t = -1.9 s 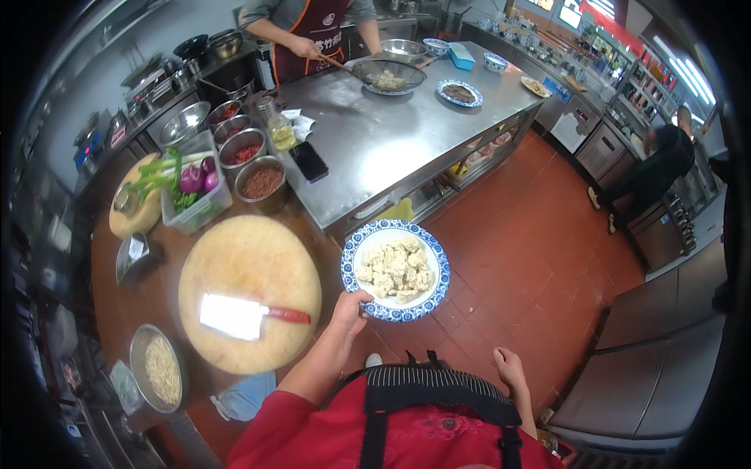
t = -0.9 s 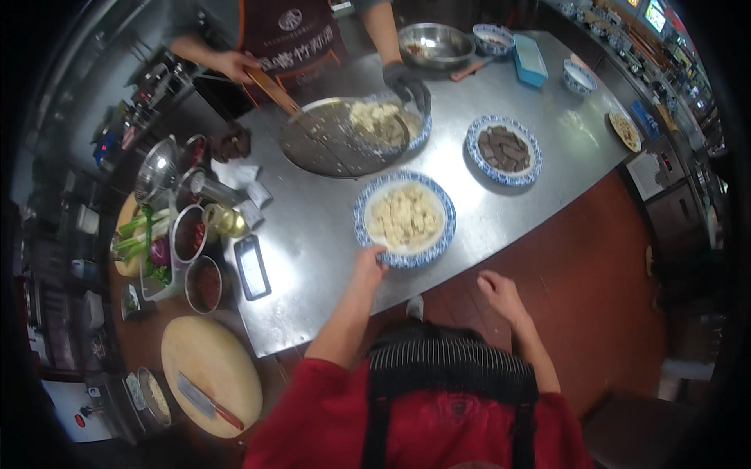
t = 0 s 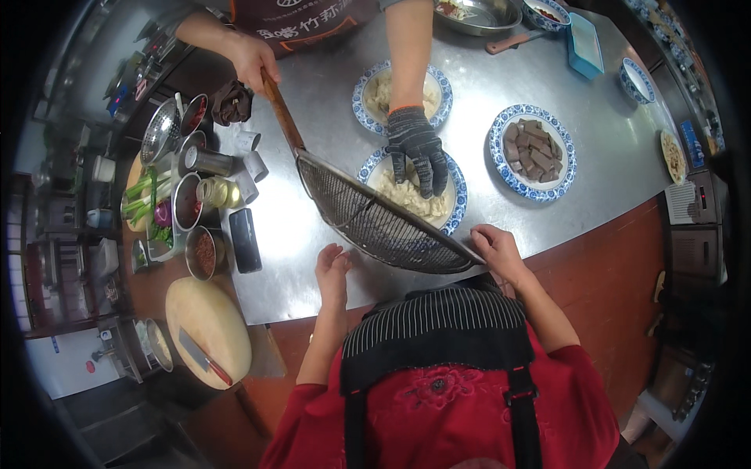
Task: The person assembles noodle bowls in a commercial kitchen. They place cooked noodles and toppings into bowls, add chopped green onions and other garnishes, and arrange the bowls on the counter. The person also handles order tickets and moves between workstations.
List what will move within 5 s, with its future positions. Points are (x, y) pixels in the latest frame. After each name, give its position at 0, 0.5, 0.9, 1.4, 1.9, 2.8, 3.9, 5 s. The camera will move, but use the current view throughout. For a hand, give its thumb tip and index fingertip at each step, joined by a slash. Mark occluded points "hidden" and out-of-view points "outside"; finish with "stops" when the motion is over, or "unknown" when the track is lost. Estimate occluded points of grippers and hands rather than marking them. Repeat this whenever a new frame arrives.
left hand: (341, 258)/(336, 245) (349, 270)/(343, 256) (376, 243)/(352, 217) (362, 208)/(340, 183) (333, 117)/(314, 101) (354, 74)/(346, 57) (327, 125)/(316, 115) (380, 201)/(381, 192)
right hand: (474, 236)/(473, 232) (487, 242)/(485, 235) (412, 216)/(412, 189) (373, 193)/(362, 171) (342, 86)/(332, 75) (365, 56)/(361, 45) (415, 101)/(419, 92) (439, 102)/(438, 103)

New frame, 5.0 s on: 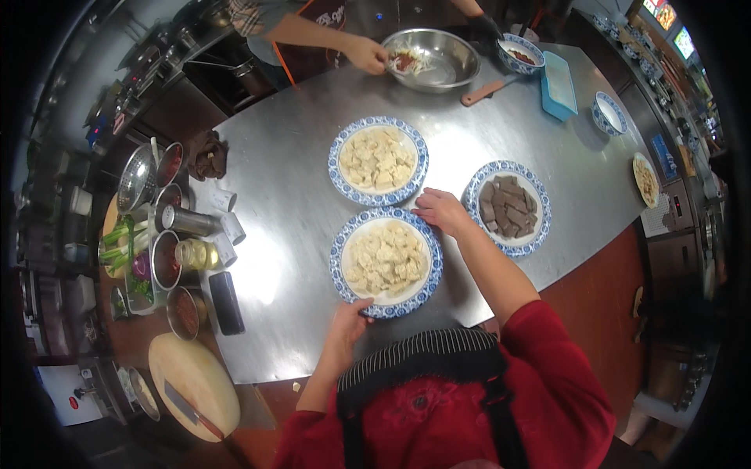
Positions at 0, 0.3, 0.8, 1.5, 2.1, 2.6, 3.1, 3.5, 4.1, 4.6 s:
blue-rimmed plate of pale tofu pieces: (386, 261) (376, 263) (338, 297) (513, 295) (679, 239) (706, 215) (716, 201) (716, 187) (714, 192) (714, 194)
blue-rimmed plate of pale tofu pieces: (378, 162) (376, 158) (382, 173) (597, 268) (692, 287) (715, 273) (725, 251) (726, 238) stops
left hand: (368, 300)/(368, 288) (347, 292)/(345, 273) (320, 344)/(313, 321) (593, 372)/(588, 354) (715, 268)/(712, 260) (728, 223)/(727, 221) unknown
right hand: (424, 196)/(422, 192) (401, 165)/(396, 165) (406, 193)/(402, 188) (669, 328)/(668, 322) (715, 307)/(714, 304) unknown

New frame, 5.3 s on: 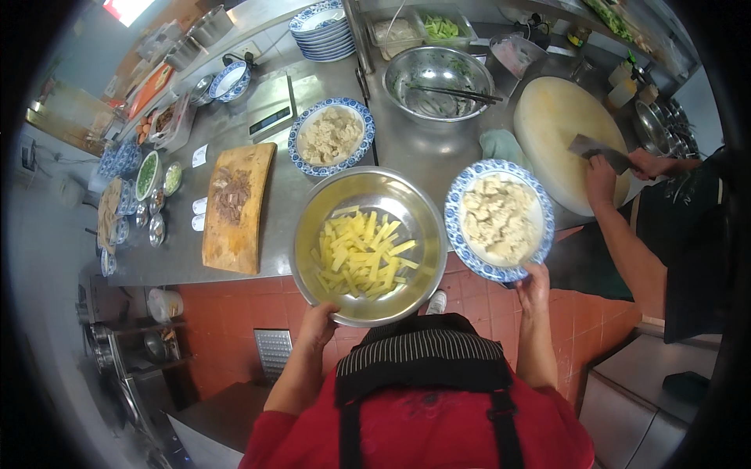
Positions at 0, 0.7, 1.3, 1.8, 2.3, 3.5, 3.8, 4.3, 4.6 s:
blue-rimmed plate of pale tofu pieces: (499, 220) (409, 177) (401, 176) stops
steel bowl of yellow vegetable strips: (368, 246) (319, 246) (458, 237) (499, 227) (514, 205) (544, 225) (560, 155) (528, 189) (476, 220)
pale green cloth: (501, 147) (501, 147) (502, 147) (486, 130) stops
left hand: (336, 305)/(336, 288) (314, 317)/(310, 296) (458, 291)/(456, 270) (500, 254)/(502, 245) (506, 234)/(508, 231) (401, 381)/(396, 371) (382, 382)/(375, 374) (333, 367)/(333, 362) (301, 298)/(305, 288)
right hand: (527, 261)/(523, 248) (445, 202)/(441, 201) (545, 161)/(541, 156) (567, 165)/(573, 148) (559, 245)/(549, 244) (551, 311)/(552, 297) (575, 218)/(568, 206) (513, 261)/(515, 245) (452, 284)/(450, 271)

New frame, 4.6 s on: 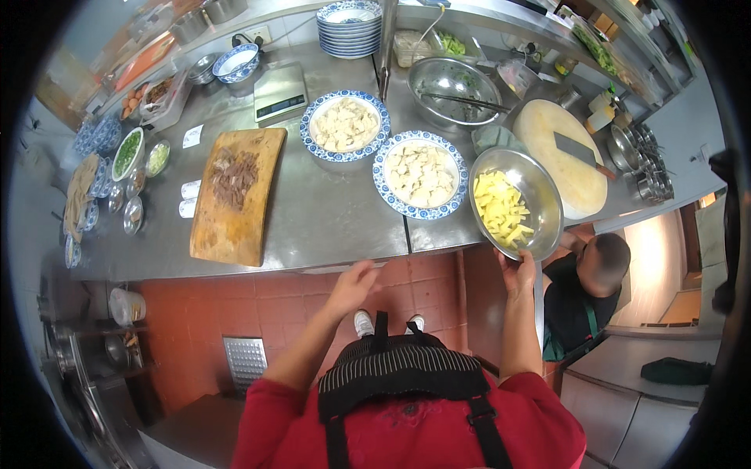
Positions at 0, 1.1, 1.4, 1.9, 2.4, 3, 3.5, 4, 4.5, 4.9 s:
blue-rimmed plate of pale tofu pieces: (420, 175) (387, 196) (382, 205) stops
steel bowl of yellow vegetable strips: (515, 203) (509, 172) (505, 188) stops
left hand: (376, 273)/(372, 265) (425, 210)/(421, 214) (486, 301)/(483, 302) (540, 461)/(538, 458) outside outside outside unknown
right hand: (521, 247)/(513, 239) (556, 202)/(539, 203) (549, 329)/(538, 327) outside outside outside unknown

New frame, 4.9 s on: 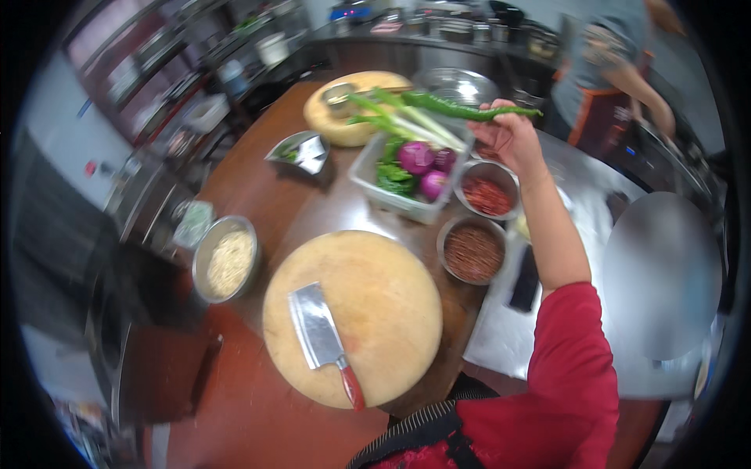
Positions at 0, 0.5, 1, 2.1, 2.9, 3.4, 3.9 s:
long green chili pepper: (467, 111) (663, 405) hidden hidden hidden hidden hidden
left hand: (337, 456)/(336, 458) (443, 395)/(435, 393) (588, 428)/(582, 427) (674, 410)/(673, 411) unknown
right hand: (499, 117)/(492, 106) (666, 420)/(669, 413) unknown

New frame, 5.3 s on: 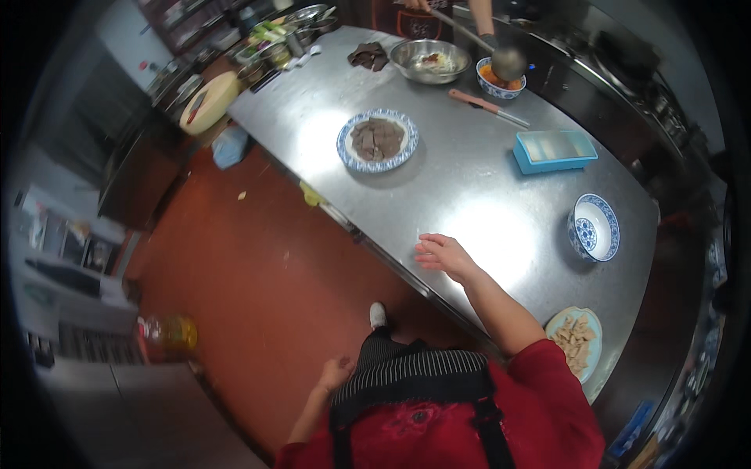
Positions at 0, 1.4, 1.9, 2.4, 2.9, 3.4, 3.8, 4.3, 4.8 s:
blue-rimmed plate of dark brown slices: (378, 141) (387, 146) (393, 146) (537, 204) (641, 219) (674, 217) (686, 209) stops
left hand: (352, 363)/(349, 360) (356, 145)/(359, 146) (361, 135)/(363, 135) (507, 169)/(512, 170) (634, 178)/(634, 186) (653, 165)/(648, 167) (658, 145)/(655, 146) (664, 149)/(660, 147) (671, 152)/(662, 155)
right hand: (424, 241)/(420, 238) (440, 144)/(434, 159) (425, 156)/(425, 155) (561, 237)/(560, 228) (647, 257)/(649, 251) (676, 244)/(677, 241) (687, 229)/(688, 228) stops

